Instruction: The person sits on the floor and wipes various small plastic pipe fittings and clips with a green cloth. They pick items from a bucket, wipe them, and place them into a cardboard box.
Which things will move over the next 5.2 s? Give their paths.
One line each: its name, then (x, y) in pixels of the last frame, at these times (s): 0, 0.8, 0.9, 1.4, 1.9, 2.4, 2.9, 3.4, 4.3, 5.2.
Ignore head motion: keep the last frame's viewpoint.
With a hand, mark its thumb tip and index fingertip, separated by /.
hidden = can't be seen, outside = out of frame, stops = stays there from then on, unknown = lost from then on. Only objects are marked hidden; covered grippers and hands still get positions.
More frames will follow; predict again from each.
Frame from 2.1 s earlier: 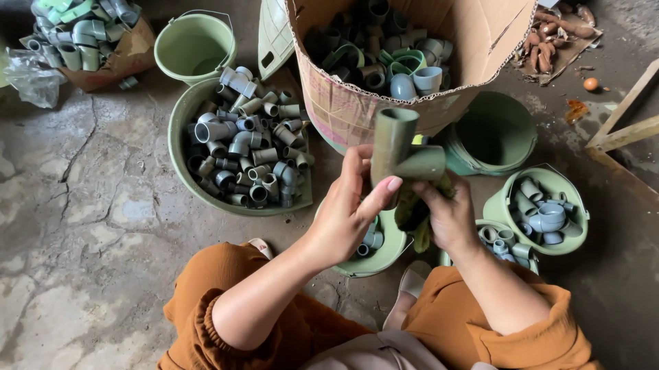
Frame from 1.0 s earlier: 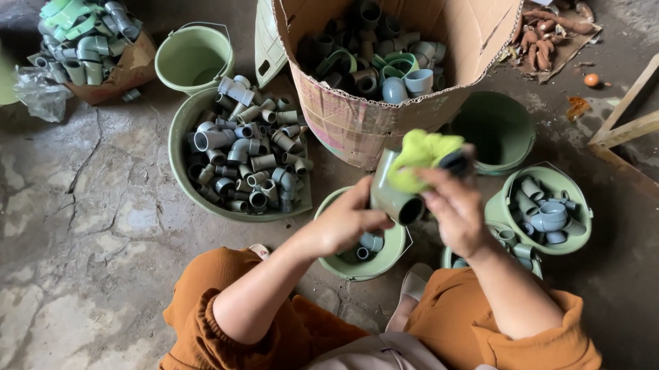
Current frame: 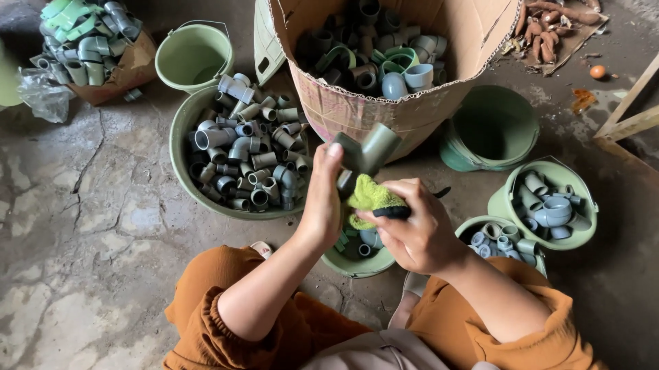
green cloth with dark trim: (375, 199) (404, 147) (403, 172) (391, 174) (403, 156) (427, 165) (403, 161) (422, 156) (399, 157) (437, 139)
grey-green tee pipe fitting: (362, 156) (390, 175) (380, 164) (351, 155) (364, 170) (380, 174) (373, 187) (367, 163) (301, 145) hidden
left hand: (343, 145)/(351, 138) (380, 178)/(369, 162) (369, 170)/(357, 155) (373, 155)/(365, 141) (370, 161)/(371, 158) (381, 189)/(380, 148) (381, 191)/(377, 165) (365, 160)/(362, 165) (287, 134)/(307, 135) (379, 104)/(345, 73)
right hand: (382, 220)/(367, 214) (423, 166)/(405, 151) (398, 178)/(389, 157) (358, 191)/(381, 170) (393, 167)/(389, 147) (391, 179)/(406, 165) (384, 183)/(384, 155) (401, 161)/(405, 150) (397, 178)/(385, 161) (430, 150)/(427, 127)

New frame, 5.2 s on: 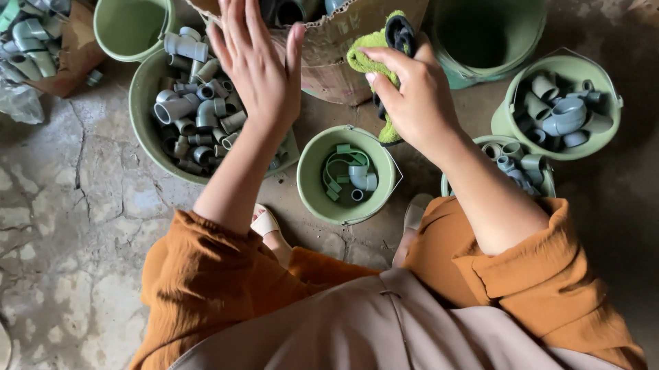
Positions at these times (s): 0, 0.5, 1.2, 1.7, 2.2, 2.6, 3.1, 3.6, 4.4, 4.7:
green cloth with dark trim: (381, 60) (390, 48) (373, 94) (307, 94) (300, 129) (292, 156) (338, 107) (312, 109) (334, 107) (336, 105)
blue-grey elbow pipe fitting: (362, 179) (362, 179) (343, 123) (302, 129) (337, 99) (330, 112) (283, 126) (277, 167) (269, 121) (273, 117)
left hand: (299, 28)/outside (364, 174)/(359, 157) (325, 116)/(320, 132) (286, 130)/(298, 128) (287, 123)/(304, 131) (290, 129)/(305, 140) (260, 123)/(272, 129) (260, 149)/(270, 144) (301, 132)/(267, 85) (303, 129)/(274, 84)
right hand: (375, 75)/(367, 46) (384, 68)/(376, 40) (364, 73)/(369, 50) (308, 119)/(305, 104) (296, 158)/(293, 135) (292, 162)/(296, 150) (329, 132)/(320, 127) (321, 133)/(309, 118) (310, 125)/(317, 101) (316, 147)/(328, 114)

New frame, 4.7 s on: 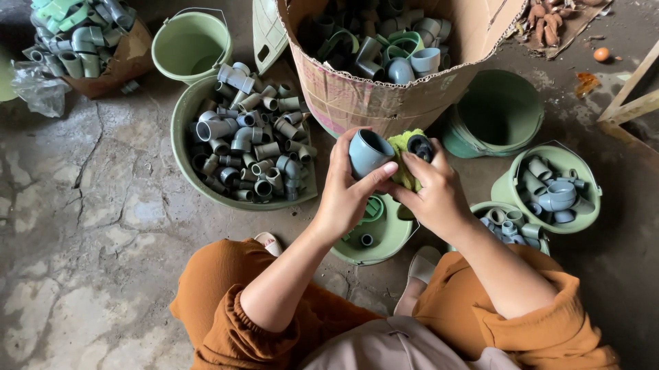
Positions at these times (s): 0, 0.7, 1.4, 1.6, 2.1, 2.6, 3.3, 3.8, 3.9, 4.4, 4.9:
green cloth with dark trim: (409, 154) (386, 170) (413, 221) (425, 174) (410, 153) (394, 210) (456, 146) (467, 142) (475, 129) (476, 140) (465, 131)
blue-grey elbow pipe fitting: (371, 154) (383, 161) (395, 169) (400, 161) (393, 184) (319, 130) hidden hidden hidden hidden hidden
small grey pipe connector: (367, 241) (367, 241) (367, 241) (367, 241) (367, 241) (367, 241) (367, 241) (367, 241) (367, 241) (367, 241) (384, 205)
left hand: (399, 168)/(370, 128) (408, 193)/(395, 154) (399, 197)/(396, 132) (403, 192)/(382, 116) (396, 181)/(383, 152) (292, 125)/(296, 136) (406, 58)/(379, 39) (425, 32)/(424, 13) (434, 86)/(438, 77) (356, 242)/(363, 237) (386, 215)/(378, 205)
right hand: (383, 186)/(399, 160) (385, 186)/(377, 173) (408, 159)/(380, 151) (405, 182)/(409, 138) (417, 170)/(395, 150) (397, 165)/(368, 174) (480, 109)/(464, 106) (496, 102)/(475, 108) (506, 98)/(482, 103) (502, 102)/(479, 110) (493, 98)/(475, 93)

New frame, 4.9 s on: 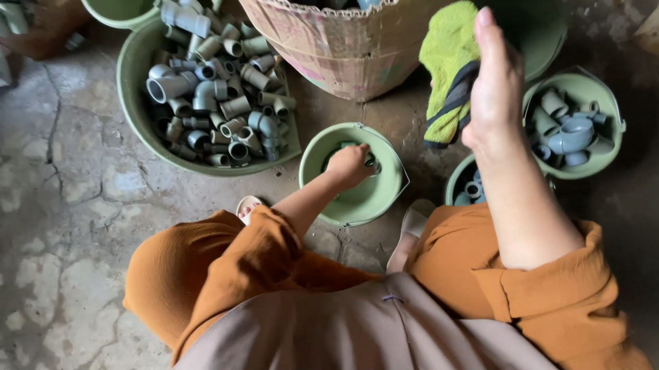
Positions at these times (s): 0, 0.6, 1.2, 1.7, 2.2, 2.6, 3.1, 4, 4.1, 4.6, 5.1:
green cloth with dark trim: (451, 70) (391, 123) (361, 100) (361, 135) (364, 110) (329, 127) (329, 136) (354, 181) (364, 174) (356, 125) (367, 123)
small grey pipe connector: (370, 160) (336, 112) (322, 113) (328, 106) (329, 116) (308, 97) (306, 103) (329, 128) (334, 127) (319, 98) (332, 109)
left hand: (372, 171)/(364, 160) (338, 102)/(337, 95) (340, 117)/(331, 99) (351, 120)/(319, 89) (358, 119)/(334, 93) (295, 83)/(316, 91) (283, 86)/(319, 92) (309, 97)/(327, 76) (324, 99)/(315, 73) (312, 103)/(319, 84) (334, 109)/(329, 83)
right hand: (488, 18)/(469, 11) (402, 87)/(379, 85) (359, 123)/(362, 89) (363, 115)/(359, 81) (354, 119)/(360, 80) (328, 153)/(307, 143) (323, 154)/(297, 139) (346, 137)/(331, 102) (340, 137)/(336, 102) (343, 148)/(341, 108) (355, 134)/(350, 107)

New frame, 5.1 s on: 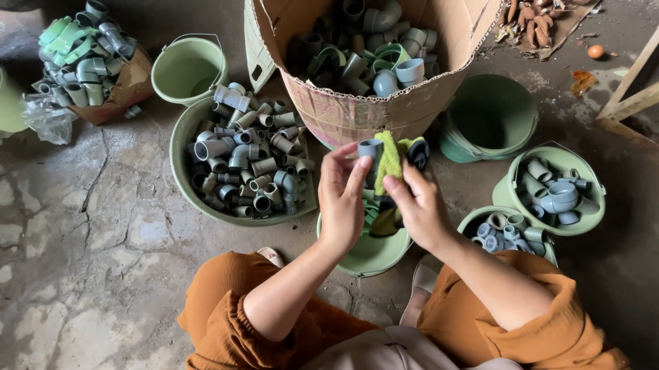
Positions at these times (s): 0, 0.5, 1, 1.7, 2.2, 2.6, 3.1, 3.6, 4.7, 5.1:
green cloth with dark trim: (394, 170) (390, 172) (387, 178) (402, 179) (435, 147) (484, 126) (488, 123) (489, 128) (468, 140) (398, 143)
small grey pipe connector: (370, 157) (368, 158) (360, 156) (352, 157) (347, 158) (364, 53) hidden hidden hidden hidden
mint green curved pipe clip: (366, 211) (366, 211) (366, 211) (366, 211) (366, 211) (366, 211) (366, 211) (366, 211) (392, 180) (377, 188)
left hand: (371, 158)/(365, 140) (362, 156)/(359, 148) (368, 160)/(363, 141) (372, 200)/(352, 128) (372, 160)/(359, 143) (378, 39)/(372, 49) (387, 22)/(386, 21) (359, 238)/(356, 232) (386, 173)/(386, 192) (355, 179)/(390, 185)
right hand: (385, 177)/(380, 158) (380, 181)/(377, 162) (384, 185)/(380, 165) (407, 199)/(375, 187) (436, 160)/(413, 147) (497, 114)/(490, 91) (509, 110)/(505, 91) (514, 105)/(509, 95) (486, 121)/(477, 107) (397, 162)/(384, 143)

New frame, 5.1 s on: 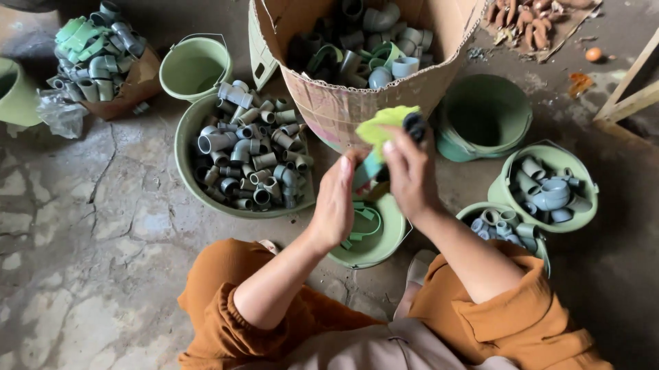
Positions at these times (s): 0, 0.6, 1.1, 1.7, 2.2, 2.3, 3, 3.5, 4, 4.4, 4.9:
green cloth with dark trim: (389, 128) (394, 130) (361, 171) (387, 174) (383, 166) (391, 150) (406, 150) (418, 144) (412, 162) (410, 150) (415, 160)
mint green curved pipe clip: (368, 170) (366, 161) (347, 142) (330, 153) (328, 153) (325, 157) (319, 126) (371, 160) (363, 161) (362, 174) (354, 141)
left hand: (346, 158)/(380, 166) (334, 146)/(377, 159) (330, 131)/(355, 134) (311, 142)/(321, 135) (295, 139)/(305, 137) (291, 136)/(302, 132) (298, 131)/(323, 126) (364, 170)/(369, 155) (345, 164)/(356, 161) (355, 178)/(363, 180) (315, 151)/(330, 146)
right hand: (388, 146)/(376, 129) (391, 145)/(380, 129) (350, 180)/(352, 177) (386, 191)/(372, 188) (373, 176)/(385, 162) (386, 163)/(385, 160) (396, 164)/(378, 150) (419, 146)/(401, 129) (390, 177)/(396, 151) (382, 190)/(392, 161) (431, 119)/(421, 133)

